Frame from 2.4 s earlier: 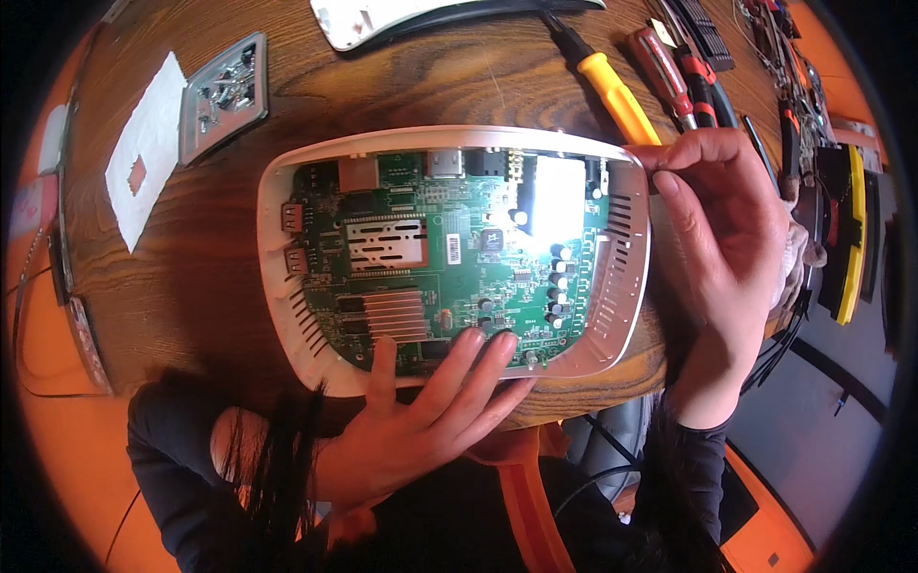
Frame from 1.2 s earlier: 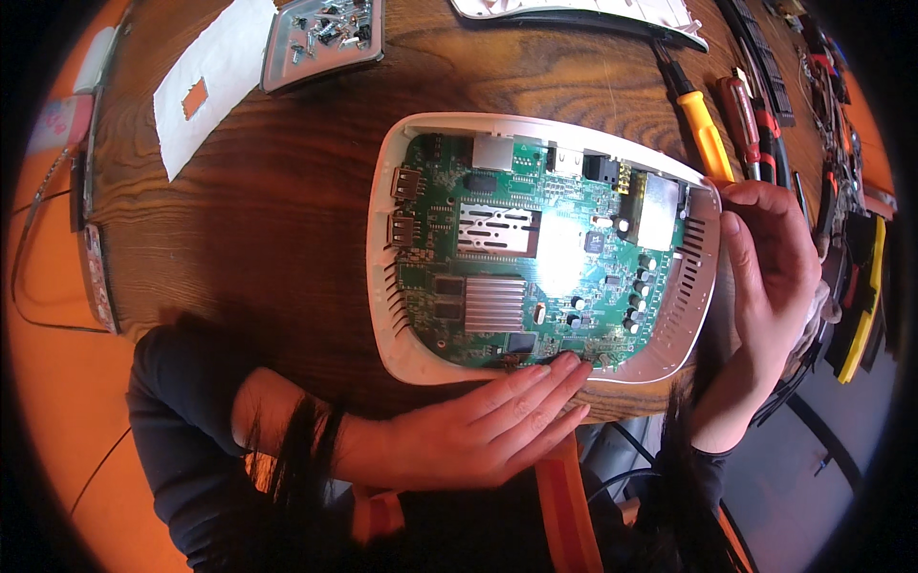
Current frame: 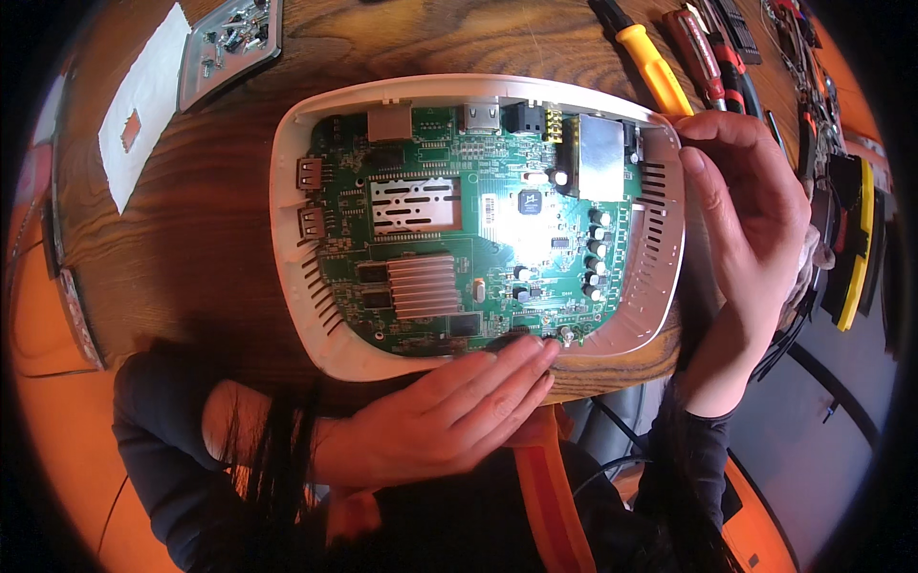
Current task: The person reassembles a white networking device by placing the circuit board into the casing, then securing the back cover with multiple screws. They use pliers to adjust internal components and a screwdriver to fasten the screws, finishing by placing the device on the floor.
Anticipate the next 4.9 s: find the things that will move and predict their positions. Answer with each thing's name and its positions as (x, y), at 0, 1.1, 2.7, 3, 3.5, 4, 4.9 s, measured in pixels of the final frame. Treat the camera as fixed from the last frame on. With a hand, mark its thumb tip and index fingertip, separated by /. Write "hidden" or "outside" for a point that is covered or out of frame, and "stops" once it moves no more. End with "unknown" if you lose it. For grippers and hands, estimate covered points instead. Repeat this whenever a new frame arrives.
left hand: (499, 417)/(540, 380) (519, 414)/(506, 402) (517, 403)/(529, 365) (518, 400)/(526, 364) (514, 443)/(538, 415) (488, 408)/(522, 370) (439, 350)/(501, 222)
right hand: (686, 159)/(683, 122) (708, 147)/(704, 123) (698, 161)/(698, 138) (700, 160)/(699, 136) (802, 138)/(807, 112) (787, 129)/(795, 99) (735, 99)/(743, 88)

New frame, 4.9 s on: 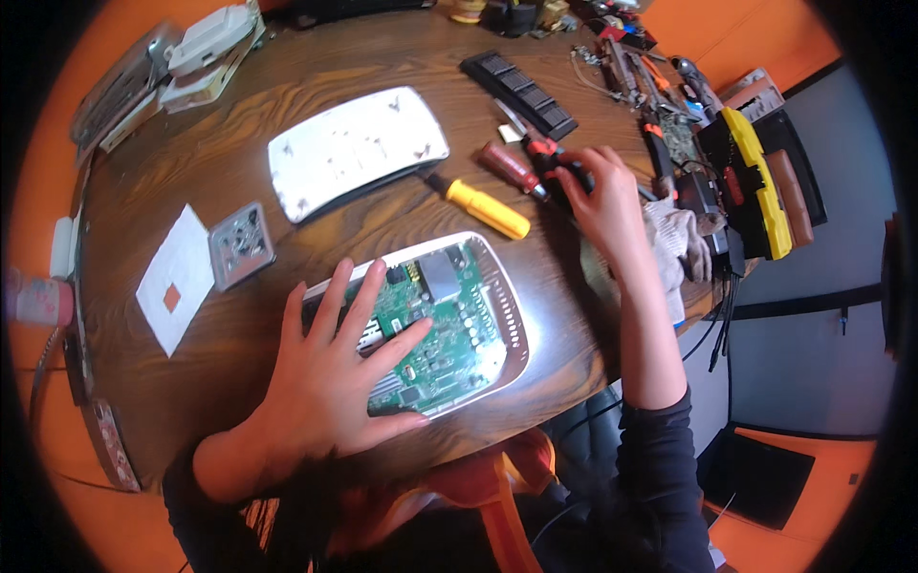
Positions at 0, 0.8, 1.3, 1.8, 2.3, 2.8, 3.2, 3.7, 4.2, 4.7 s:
white device casing with green circuit board: (412, 329) (418, 349) (434, 358) (434, 357) (426, 352) (415, 344) stops
red and black needle-nose pliers: (544, 149) (684, 216) (593, 358) (573, 362) (564, 350) (562, 331) (569, 349) (609, 319) (548, 364) (555, 359)
left hand: (410, 421)/(419, 329) (406, 429)/(425, 341) (431, 443)/(436, 347) (424, 450)/(433, 344) (426, 438)/(419, 335) (449, 457)/(458, 353) (460, 465)/(460, 357) (459, 464)/(454, 361) stops
right hand: (563, 170)/(568, 157) (695, 228)/(659, 200) (597, 383)/(610, 371) (581, 392)/(598, 376) (583, 376)/(594, 363) (598, 357)/(590, 323) (588, 409)/(580, 388) (636, 379)/(583, 349) (577, 419)/(542, 412) (572, 420)/(542, 410)

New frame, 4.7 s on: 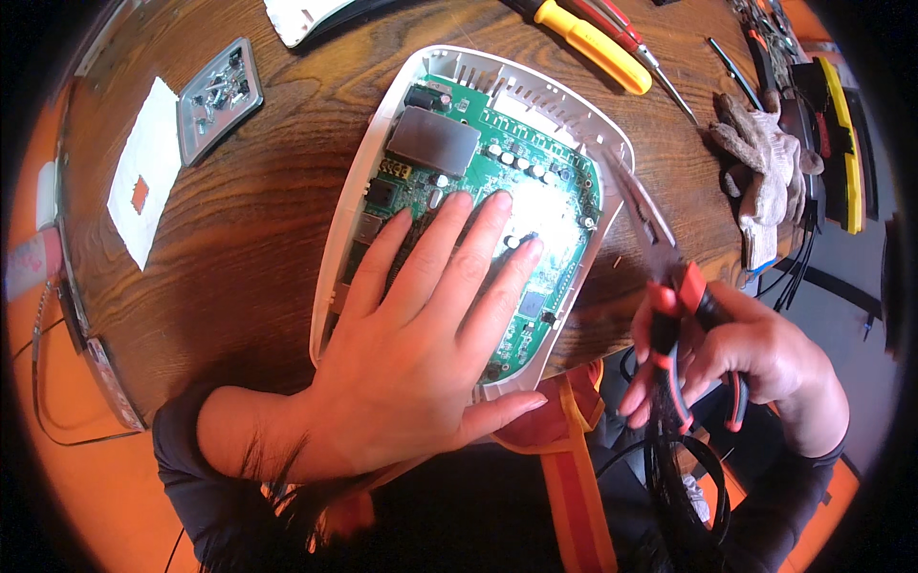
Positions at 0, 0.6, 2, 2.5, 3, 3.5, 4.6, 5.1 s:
red and black needle-nose pliers: (671, 275) (773, 248) (655, 199) (663, 228) (735, 213) (668, 255) (652, 189) (651, 205)
small silver capacitor: hidden hidden (551, 163) (541, 155) (617, 184) (693, 221) stops
right hand: (681, 368)/(635, 340) (768, 358)/(706, 278) (720, 222)/(711, 176) (697, 298)/(690, 214) (744, 301)/(705, 232) (701, 335)/(680, 294) (694, 227)/(689, 172) (685, 266)/(682, 194)

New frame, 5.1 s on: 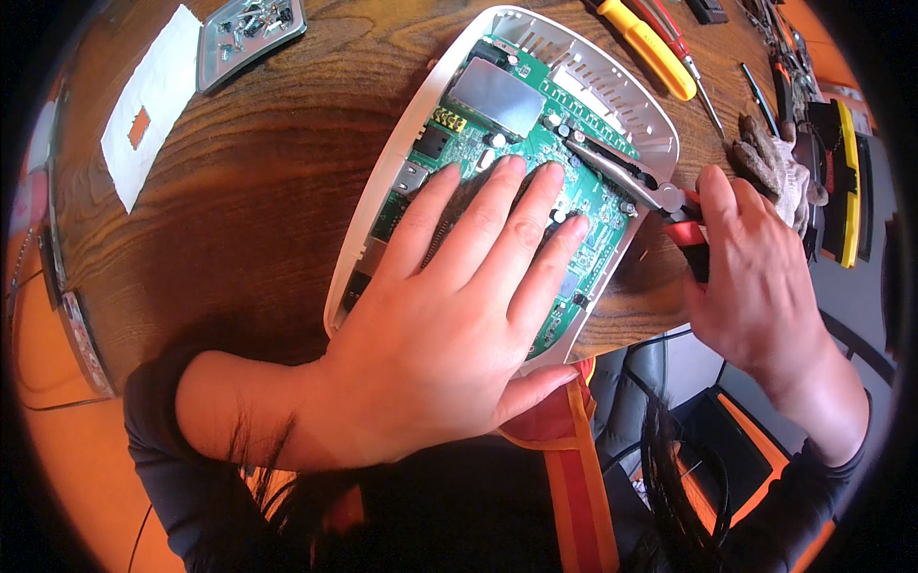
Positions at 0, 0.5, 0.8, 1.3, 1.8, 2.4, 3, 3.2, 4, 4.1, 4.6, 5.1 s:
white device casing with green circuit board: (496, 192) (496, 189) (497, 187) (495, 189) (494, 191) (499, 197) (489, 214) (489, 214) (469, 233) (475, 219) (441, 204) (493, 202)
red and black needle-nose pliers: (676, 206) (753, 204) (757, 236) (676, 171) (664, 181) (756, 220) (744, 273) (718, 292) (754, 168) (754, 197) (619, 172) (604, 271)
right hand: (701, 270)/(707, 200) (759, 285)/(723, 249) (741, 316)/(708, 232) (729, 221)/(718, 132) (708, 243)/(698, 178) (767, 310)/(730, 274) (731, 361)/(697, 264) (710, 393)/(668, 273) (728, 275)/(700, 135) (736, 271)/(745, 152) (684, 235)/(674, 169) (632, 348)/(643, 282)

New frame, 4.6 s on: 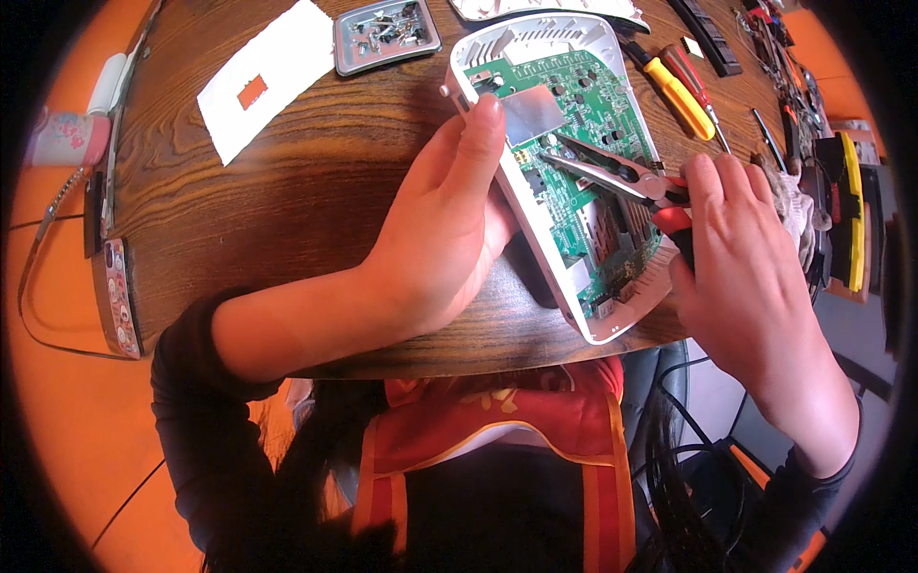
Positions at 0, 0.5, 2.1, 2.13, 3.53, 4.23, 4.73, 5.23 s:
white device casing with green circuit board: (568, 179) (578, 199) (590, 238) (591, 240) (599, 271) (595, 280) (583, 279) (586, 285)
red and black needle-nose pliers: (658, 193) (647, 271) (750, 225) (745, 225) (691, 249) (693, 292) (746, 270) (677, 259)
left hand: (473, 93)/(553, 107) (542, 210)/(531, 156) (559, 235)/(559, 183) (564, 233)/(563, 182) (579, 256)/(571, 198) (577, 249)/(572, 216) (586, 238)/(570, 195) (583, 239)/(564, 198)
right hand: (707, 242)/(698, 188) (671, 334)/(677, 280) (759, 258)/(765, 190) (754, 257)/(759, 189) (735, 295)/(737, 232) (702, 370)/(696, 350) (749, 315)/(748, 246) (707, 310)/(711, 245)

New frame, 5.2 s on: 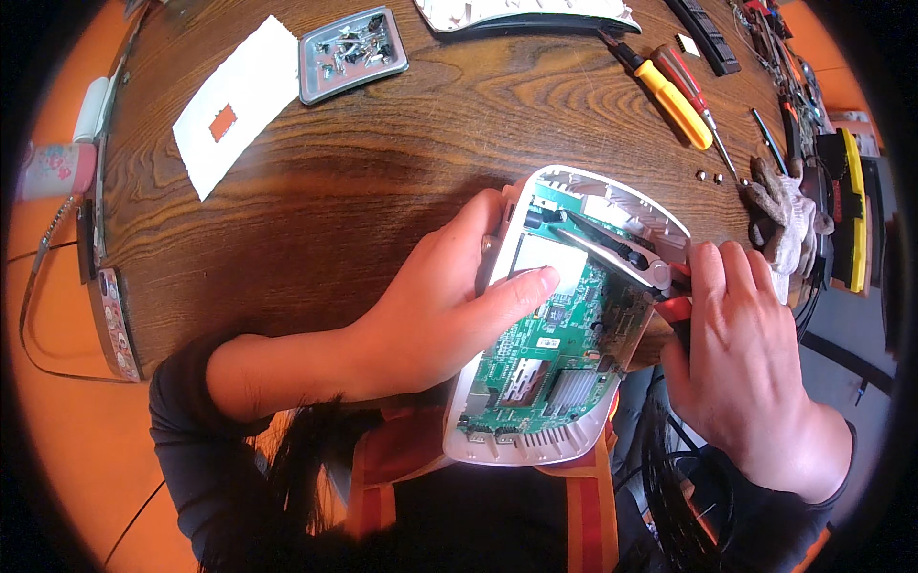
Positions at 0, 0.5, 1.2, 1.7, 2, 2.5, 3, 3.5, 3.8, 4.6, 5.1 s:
white device casing with green circuit board: (559, 319) (558, 321) (557, 346) (569, 331) (573, 327) (549, 317) (478, 316) (480, 317) (478, 317) (481, 318) (491, 317)
red and black needle-nose pliers: (664, 281) (652, 274) (649, 338) (695, 359) (780, 266) (782, 226) (702, 243) (659, 244) (658, 244) (642, 272) (614, 301)
small black cylindrical capacitor: (549, 216) (551, 218) (569, 250) (652, 260) (667, 247) (684, 233) stops
left hand: (557, 271)/(541, 221) (559, 273)/(541, 232) (560, 305)/(540, 279) (563, 310)/(547, 256) (557, 292)/(545, 229) (534, 262)/(527, 226) (497, 252)/(494, 215) (519, 243)/(507, 224) (516, 240)/(505, 223) (523, 241)/(508, 225) (512, 249)/(505, 217)
right hand: (696, 333)/(702, 267) (688, 320)/(694, 274) (662, 403)/(666, 370) (723, 435)/(686, 422) (796, 335)/(754, 287) (772, 287)/(750, 194) (709, 275)/(702, 205) (716, 275)/(671, 201) (721, 275)/(665, 194) (670, 312)/(653, 241) (626, 327)/(617, 334)

